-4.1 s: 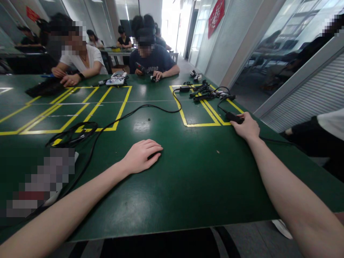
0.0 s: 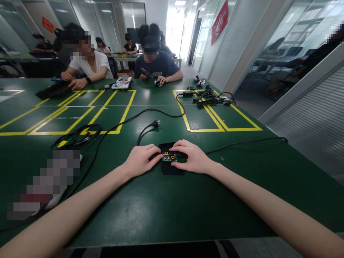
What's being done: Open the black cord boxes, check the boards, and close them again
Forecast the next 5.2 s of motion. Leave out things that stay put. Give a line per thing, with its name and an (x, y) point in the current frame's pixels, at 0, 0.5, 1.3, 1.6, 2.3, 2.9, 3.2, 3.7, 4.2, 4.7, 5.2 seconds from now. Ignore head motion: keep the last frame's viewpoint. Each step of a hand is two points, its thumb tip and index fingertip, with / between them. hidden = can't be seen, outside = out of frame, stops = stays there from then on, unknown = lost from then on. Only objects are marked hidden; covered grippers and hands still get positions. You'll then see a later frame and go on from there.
left hand: (162, 155)/(160, 155) (157, 155)/(162, 152) (157, 155)/(159, 154) (157, 163)/(159, 163) (157, 157)/(159, 157) (157, 157)/(160, 157) (158, 157)/(158, 159) (165, 164)/(163, 150) (164, 164)/(159, 152) (163, 164)/(163, 143) (164, 164)/(164, 154)
right hand: (171, 164)/(168, 153) (168, 160)/(169, 151) (185, 155)/(188, 156) (187, 162)/(190, 162) (180, 159)/(182, 157) (181, 158)/(180, 158) (181, 157)/(181, 159) (177, 149)/(174, 144) (178, 150)/(173, 143) (178, 155)/(175, 150) (180, 164)/(175, 155)

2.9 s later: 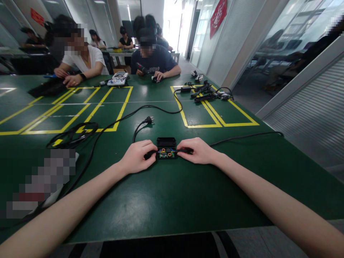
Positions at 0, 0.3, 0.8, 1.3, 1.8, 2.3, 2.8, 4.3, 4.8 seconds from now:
left hand: (155, 153)/(157, 153) (155, 153)/(155, 156) (162, 160)/(160, 147) (161, 160)/(157, 148) (160, 161)/(160, 140) (161, 160)/(161, 150) (162, 159)/(161, 152) (165, 161)/(165, 152) (165, 163)/(164, 151)
right hand: (178, 154)/(178, 154) (178, 153)/(179, 155) (175, 145)/(171, 141) (175, 146)/(170, 139) (176, 151)/(172, 146) (177, 160)/(172, 151) (175, 160)/(169, 150) (167, 162)/(164, 151) (167, 161)/(164, 151)

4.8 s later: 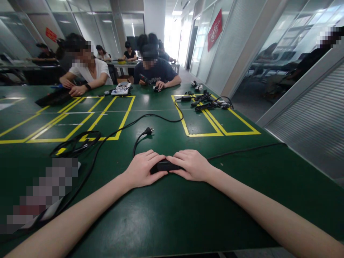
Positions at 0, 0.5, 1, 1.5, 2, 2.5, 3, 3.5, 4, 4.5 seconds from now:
black cord box with circuit board and power cord: (166, 166) (167, 164) (169, 165) (168, 164) (169, 163) (170, 163) (169, 165) (170, 165) (171, 166) (222, 116)
left hand: (167, 173)/(166, 160) (166, 168)/(166, 159) (166, 170)/(165, 159) (166, 171)/(167, 156) (164, 167)/(168, 156) (165, 167)/(168, 157) (166, 170)/(167, 161) (168, 171)/(166, 161) (168, 172)/(169, 159) (164, 166)/(168, 158)
right hand: (169, 171)/(166, 160) (169, 172)/(165, 159) (171, 161)/(167, 160) (171, 163)/(167, 160) (173, 159)/(171, 159) (169, 171)/(166, 157) (169, 173)/(167, 163) (169, 172)/(166, 161) (173, 174)/(171, 164) (225, 115)/(232, 119)

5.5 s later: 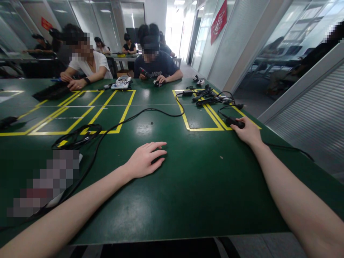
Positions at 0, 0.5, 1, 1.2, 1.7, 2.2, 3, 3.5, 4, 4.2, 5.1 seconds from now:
black cord box with circuit board and power cord: (235, 123) (235, 122) (235, 124) (237, 125) (237, 125) (238, 124) (238, 124) (239, 123) (231, 125) (206, 129) (172, 162)
right hand: (231, 125)/(234, 122) (231, 126)/(234, 119) (240, 121)/(238, 120) (241, 123)/(240, 119) (244, 121)/(244, 119) (236, 123)/(243, 119) (231, 124)/(234, 123) (232, 123)/(239, 119) (223, 125)/(227, 124) (202, 131)/(204, 128) (169, 169)/(167, 163)

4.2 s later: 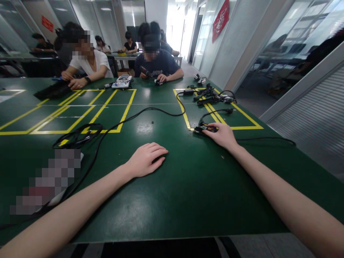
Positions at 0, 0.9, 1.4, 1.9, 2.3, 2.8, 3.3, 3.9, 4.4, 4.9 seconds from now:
black cord box with circuit board and power cord: (207, 129) (173, 162) (171, 159) (169, 158) (170, 158) (169, 155) (168, 154) (169, 159) (169, 157) (168, 155)
left hand: (164, 158)/(169, 155) (160, 161)/(164, 158) (165, 174)/(158, 166) (164, 164)/(161, 167) (162, 154)/(161, 154) (161, 153)/(161, 156) (159, 150)/(159, 153) (158, 158)/(159, 160) (159, 157)/(161, 159) (159, 155)/(159, 159)
right hand: (203, 131)/(205, 128) (170, 170)/(168, 163) (168, 159)/(167, 157) (167, 159)/(166, 156) (168, 164)/(165, 154) (169, 161)/(167, 152) (181, 154)/(179, 153) (181, 159)/(178, 158) (177, 164)/(178, 158) (175, 161)/(179, 159)

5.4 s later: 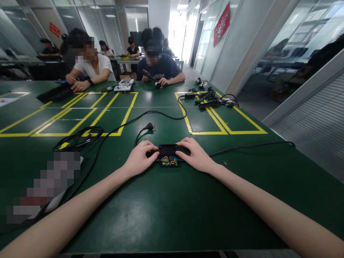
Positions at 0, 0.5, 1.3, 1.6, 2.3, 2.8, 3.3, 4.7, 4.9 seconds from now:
left hand: (158, 152)/(159, 152) (159, 153)/(160, 152) (159, 155)/(162, 153) (154, 158)/(162, 155) (162, 167)/(162, 161) (163, 169)/(166, 159) (162, 165)/(164, 160) (169, 168)/(168, 158) (170, 168)/(167, 159)
right hand: (177, 152)/(174, 147) (176, 153)/(174, 150) (177, 153)/(174, 151) (177, 159)/(175, 154) (179, 168)/(175, 159) (178, 169)/(167, 157) (176, 167)/(167, 157) (170, 168)/(168, 158) (170, 169)/(168, 158)

